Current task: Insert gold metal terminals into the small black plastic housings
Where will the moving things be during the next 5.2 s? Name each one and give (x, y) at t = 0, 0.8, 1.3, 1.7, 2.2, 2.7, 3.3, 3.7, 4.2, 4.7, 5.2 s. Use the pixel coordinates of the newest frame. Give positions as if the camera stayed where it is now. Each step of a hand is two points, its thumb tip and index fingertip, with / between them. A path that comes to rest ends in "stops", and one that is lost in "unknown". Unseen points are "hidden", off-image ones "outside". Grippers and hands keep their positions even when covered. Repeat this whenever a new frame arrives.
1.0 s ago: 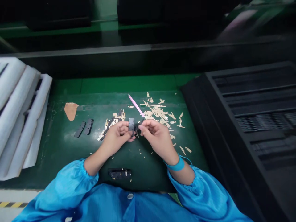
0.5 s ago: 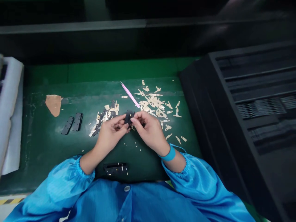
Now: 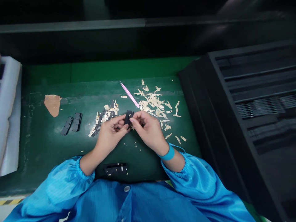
small black plastic housing: (129, 118) (129, 118) (128, 119) (128, 119) (129, 119) (128, 119) (127, 116) (124, 121) stops
left hand: (129, 126)/(128, 116) (130, 127)/(128, 118) (130, 128)/(129, 119) (131, 129)/(129, 121) (130, 129)/(129, 120) (128, 125)/(127, 122) (129, 123)/(127, 119) (125, 122)/(124, 113) (127, 125)/(127, 119) stops
right hand: (132, 119)/(133, 122) (131, 120)/(133, 122) (130, 120)/(132, 122) (130, 120)/(133, 122) (131, 121)/(133, 123) (129, 122)/(133, 125) (127, 123)/(132, 115) (129, 123)/(129, 126) (130, 124)/(126, 125) stops

